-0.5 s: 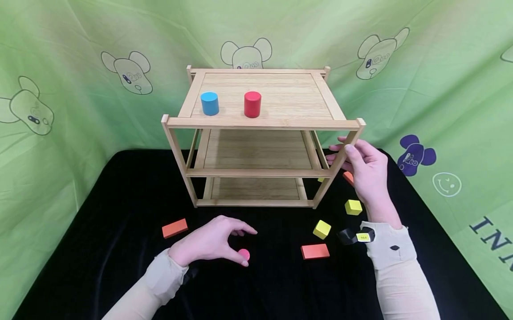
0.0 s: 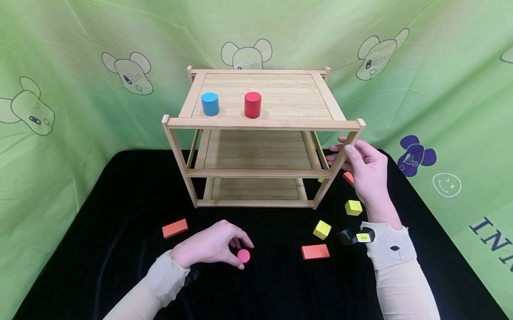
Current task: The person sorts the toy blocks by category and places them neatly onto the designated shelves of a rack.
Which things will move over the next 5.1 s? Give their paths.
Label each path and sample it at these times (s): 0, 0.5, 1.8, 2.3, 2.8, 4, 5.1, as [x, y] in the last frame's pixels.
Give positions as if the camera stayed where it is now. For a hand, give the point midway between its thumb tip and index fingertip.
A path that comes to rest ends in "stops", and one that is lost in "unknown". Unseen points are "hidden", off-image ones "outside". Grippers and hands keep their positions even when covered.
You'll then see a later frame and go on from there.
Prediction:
short red cylinder block: [244, 256] [244, 256] [244, 252] [245, 252] [245, 249] [254, 237] [265, 216]
left hand: [262, 258] [261, 260] [260, 255] [260, 254] [261, 252] [271, 239] [283, 217]

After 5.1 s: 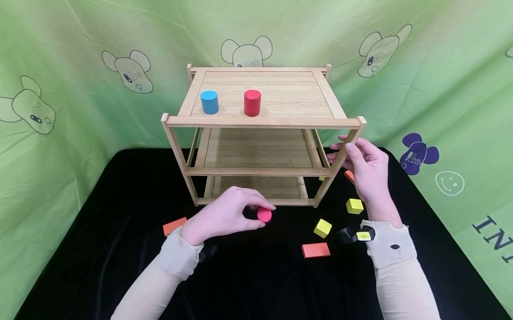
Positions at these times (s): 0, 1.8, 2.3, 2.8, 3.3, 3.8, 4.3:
short red cylinder block: [265, 215] [277, 180] [280, 166] [285, 152] [290, 133] [295, 118] hidden
left hand: [283, 216] [295, 183] [297, 169] [302, 155] [309, 136] [314, 119] unknown

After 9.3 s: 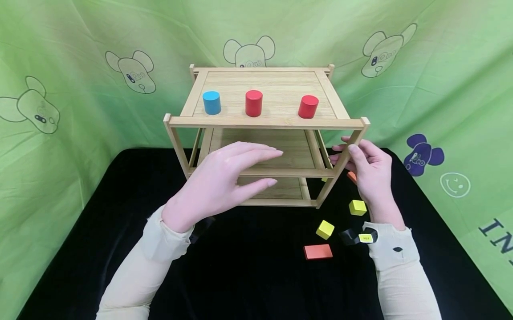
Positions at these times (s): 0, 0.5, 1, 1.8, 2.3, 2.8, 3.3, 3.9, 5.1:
orange rectangular block: hidden hidden hidden hidden hidden [180, 226] [177, 227] [184, 216] [199, 206]
left hand: [290, 169] [276, 179] [260, 185] [236, 202] [217, 211] [198, 224] [189, 231] [194, 219] [207, 204]

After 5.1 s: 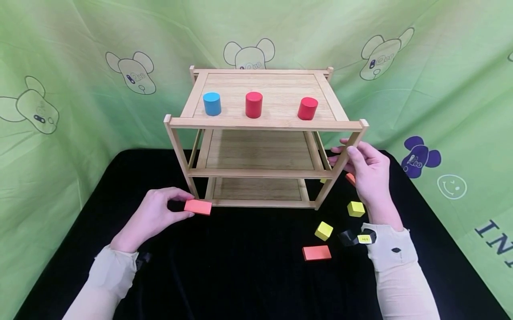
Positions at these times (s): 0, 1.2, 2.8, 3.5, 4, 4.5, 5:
orange rectangular block: [198, 207] [211, 189] [227, 165] [230, 162] stops
left hand: [207, 205] [217, 189] [236, 165] [238, 161] [236, 158] [229, 157] [196, 143]

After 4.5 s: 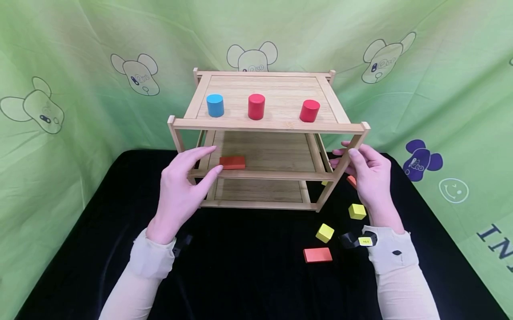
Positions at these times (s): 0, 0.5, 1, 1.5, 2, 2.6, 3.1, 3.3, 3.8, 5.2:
left hand: [231, 158] [199, 143] [194, 137] [205, 140] [195, 134] stops
right hand: [359, 146] [359, 146] [359, 146] [359, 146] [359, 146] [359, 145] [365, 143] [375, 142] [410, 145] [355, 200]

